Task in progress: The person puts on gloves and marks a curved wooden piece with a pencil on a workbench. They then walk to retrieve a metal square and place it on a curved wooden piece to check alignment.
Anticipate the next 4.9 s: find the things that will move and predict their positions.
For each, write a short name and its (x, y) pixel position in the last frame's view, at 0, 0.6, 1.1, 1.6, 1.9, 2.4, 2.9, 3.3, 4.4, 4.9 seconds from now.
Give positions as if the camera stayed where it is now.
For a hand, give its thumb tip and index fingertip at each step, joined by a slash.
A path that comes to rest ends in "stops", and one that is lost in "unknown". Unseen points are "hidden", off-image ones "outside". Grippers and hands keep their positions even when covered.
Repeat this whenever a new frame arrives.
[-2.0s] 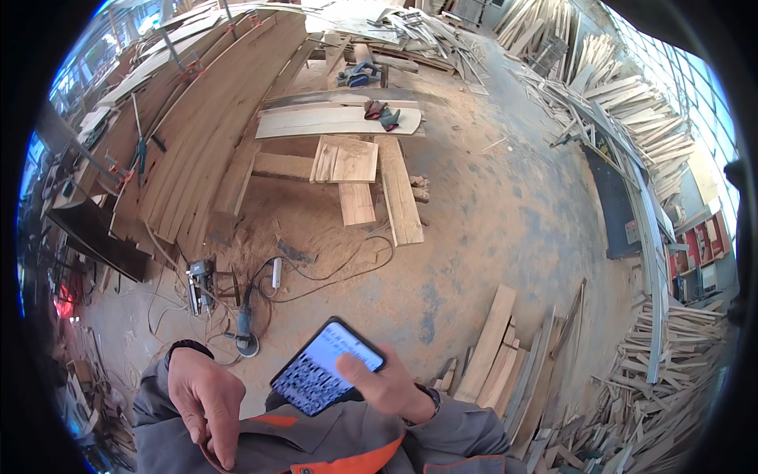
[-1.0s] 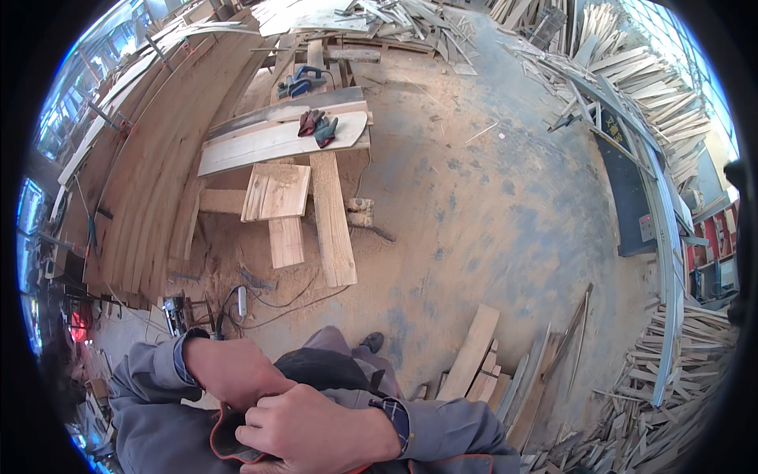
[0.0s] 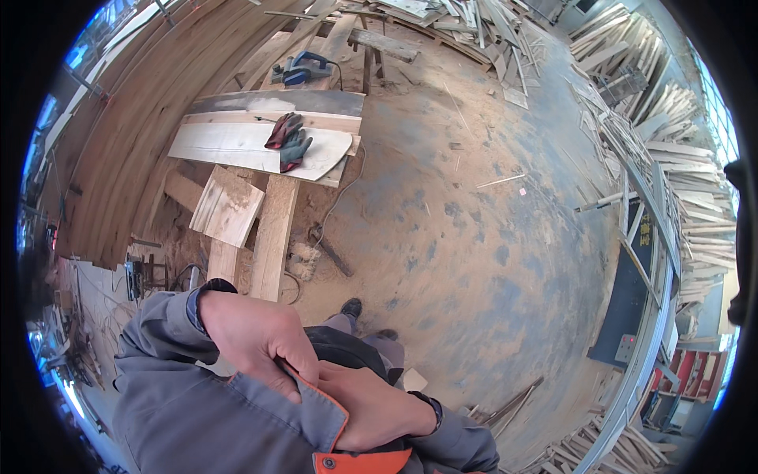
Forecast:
left hand: (293, 402)/(306, 401) (449, 283)/(447, 275) (506, 204)/(490, 204) (442, 155)/(439, 153) (379, 136)/(381, 135) (434, 90)/(423, 101) (458, 63)/(448, 63) (356, 123)/(356, 131) (367, 246)/(371, 251) (370, 246)/(372, 253)
right hand: (315, 432)/(289, 389) (459, 291)/(445, 281) (520, 186)/(517, 176) (472, 136)/(462, 126) (407, 109)/(395, 100) (442, 58)/(429, 53) (456, 36)/(445, 29) (445, 51)/(435, 41) outside unknown

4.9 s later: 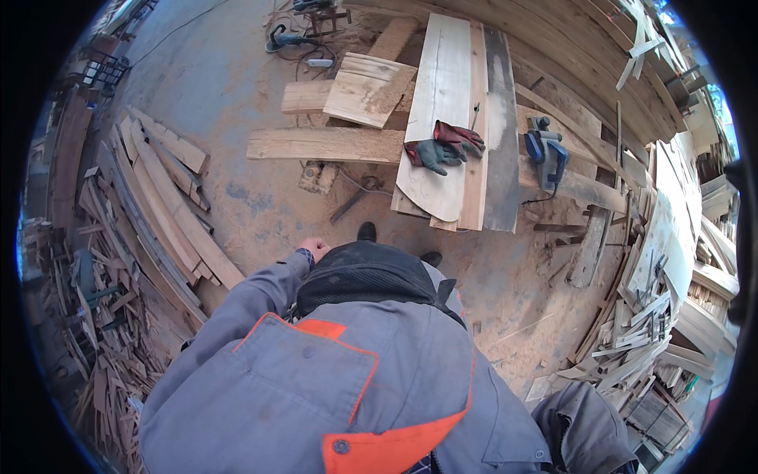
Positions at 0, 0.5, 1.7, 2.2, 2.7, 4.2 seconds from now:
red and green work glove: (458, 137) (458, 137) (458, 137) (466, 144) (481, 240) (489, 282)
left hand: (329, 249)/(324, 251) (324, 255)/(318, 257) (420, 148)/(425, 145) (446, 136)/(452, 136) (478, 228)/(465, 226) (483, 268)/(493, 273)

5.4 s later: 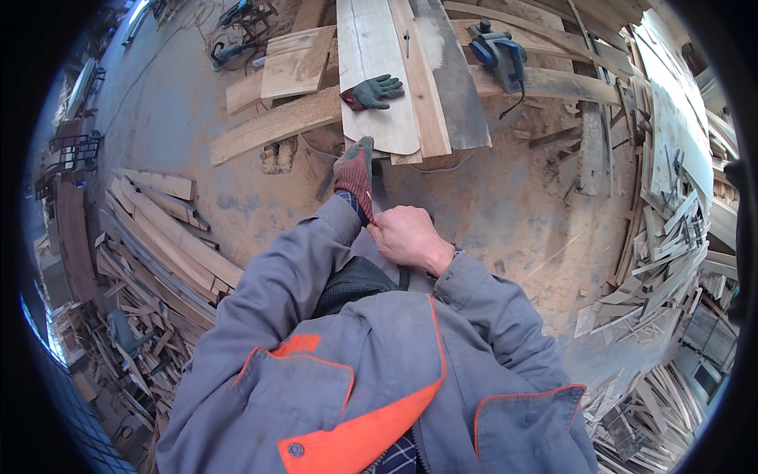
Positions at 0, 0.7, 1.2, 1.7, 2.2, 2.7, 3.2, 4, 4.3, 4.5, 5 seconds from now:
red and green work glove: (371, 92) (371, 92) (381, 86) (393, 138) (415, 190) (427, 213) (420, 193) (427, 180) (446, 167) (441, 181) (457, 187)
left hand: (364, 145)/(365, 147) (366, 124)/(365, 103) (371, 98)/(368, 93) (377, 118)/(380, 125) (399, 154)/(403, 163) (431, 218)/(417, 228) (420, 217)/(405, 211) (420, 216)/(405, 209) (435, 220)/(419, 212) (441, 229)/(429, 220) (452, 255)/(446, 243)
right hand: (372, 230)/(384, 236) (406, 198)/(403, 205) (395, 192)/(392, 199) (419, 179)/(427, 161) (428, 206)/(425, 201) (431, 214)/(422, 213) (445, 208)/(448, 190) (424, 209)/(417, 198) (441, 199)/(437, 186) (439, 192)/(434, 170) (462, 167)/(448, 147)

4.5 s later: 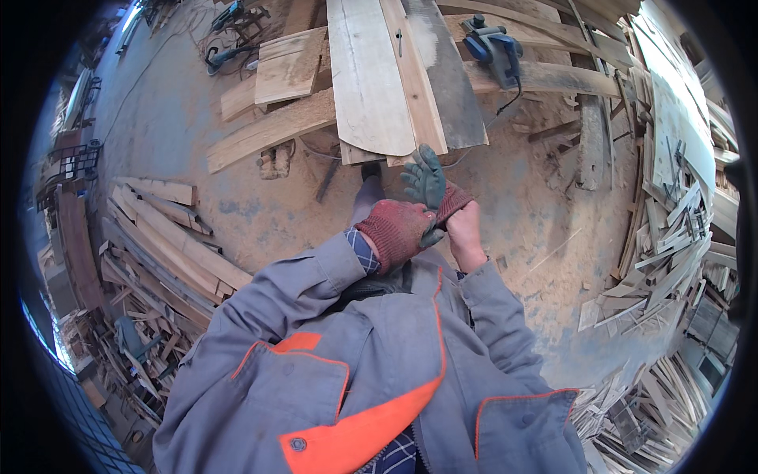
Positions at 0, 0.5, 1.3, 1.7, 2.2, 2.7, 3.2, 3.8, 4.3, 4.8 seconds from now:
red and green work glove: (434, 187) (450, 193) (466, 203) hidden hidden hidden hidden hidden hidden hidden
pale curved plywood template: (367, 68) (367, 68) (367, 68) (367, 68) (370, 90) (362, 93) (345, 65) (356, 59) (354, 49) (353, 51)
dark green pencil: (399, 41) (399, 41) (399, 41) (399, 41) (399, 41) (399, 41) (399, 41) (399, 41) (399, 41) (423, 39)
grey and tan wooden plank: hidden hidden (371, 155) (371, 155) (379, 169) (367, 172) (348, 180) (363, 178) hidden hidden
left hand: (435, 236)/(424, 226) (447, 260)/(441, 248) (456, 275)/(448, 263) (374, 165)/(374, 165) (350, 154)/(348, 161) (344, 151)/(338, 167) (323, 163)/(318, 170) (340, 162)/(338, 166) (340, 160)/(327, 161) (337, 162)/(327, 165)
right hand: (433, 198)/(427, 175) (455, 172)/(440, 151) (475, 171)/(458, 167) (478, 228)/(472, 226) (473, 322)/(469, 326) (464, 305)/(459, 308) (465, 291)/(462, 295) (451, 210)/(454, 208) (401, 56)/(417, 41) (423, 54)/(430, 48)

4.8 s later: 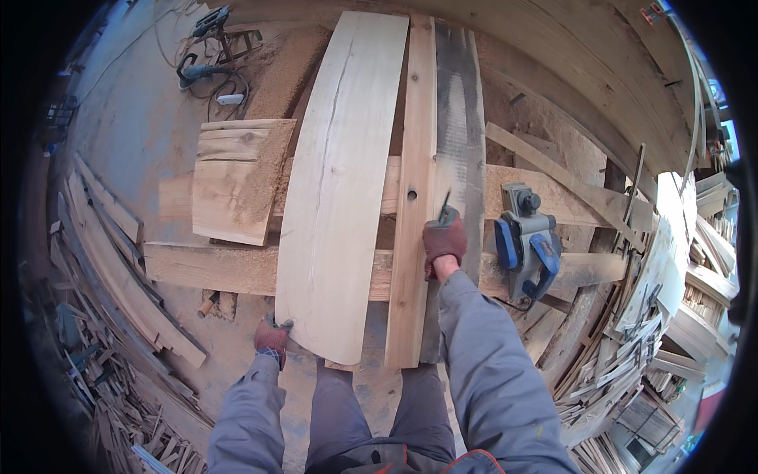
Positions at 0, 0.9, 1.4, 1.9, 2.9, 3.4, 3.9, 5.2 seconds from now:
pale curved plywood template: (340, 180) (339, 176) (423, 190) (442, 197) (439, 227) (441, 233) (436, 258) (447, 244)
dark green pencil: (445, 205) (376, 325) (452, 332) (473, 306) (473, 311) (477, 307) (473, 316) hidden
left hand: (291, 322)/(279, 315) (299, 328)/(290, 316) (442, 366)/(415, 338) (391, 345)/(360, 330) (404, 368)/(385, 348) (403, 360)/(383, 341) (400, 350)/(389, 337) (394, 360)/(372, 330)
right hand: (434, 225)/(447, 212) (370, 338)/(373, 335) (442, 344)/(439, 340) (461, 315)/(465, 315) (469, 316)/(483, 320) (468, 315)/(478, 318) (462, 320)/(466, 325) (453, 335)/(467, 315)

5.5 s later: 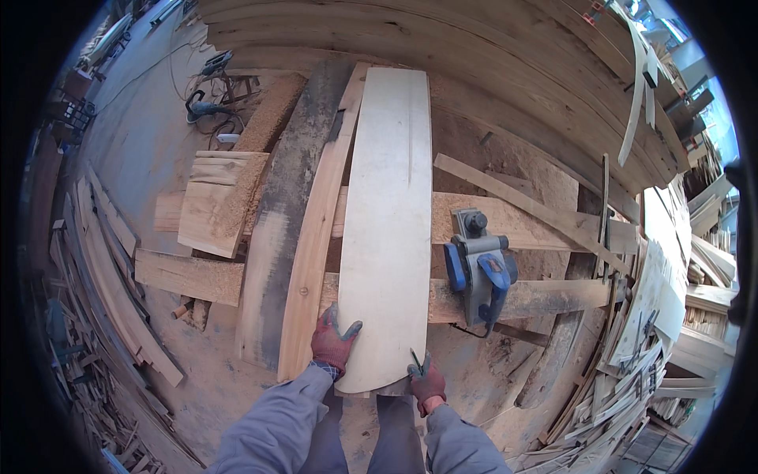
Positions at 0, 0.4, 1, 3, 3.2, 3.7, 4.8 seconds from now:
pale curved plywood template: (388, 223) (393, 217) (402, 217) (417, 246) (395, 261) (396, 259) (400, 180)
dark green pencil: (416, 360) (418, 364) (427, 363) (447, 209) (446, 207) (447, 207) (438, 230)
left hand: (361, 327)/(331, 306) (366, 296)/(337, 277) (369, 300)/(343, 277) (358, 404)/(335, 392) (366, 404)/(344, 391) (359, 384)/(350, 378) (413, 212)/(396, 190)
right hand: (411, 369)/(425, 352) (413, 372)/(425, 359) (417, 373)/(428, 368) (436, 223)/(454, 224) (435, 222)/(454, 222) (436, 221)/(456, 225) (428, 248)/(444, 239)

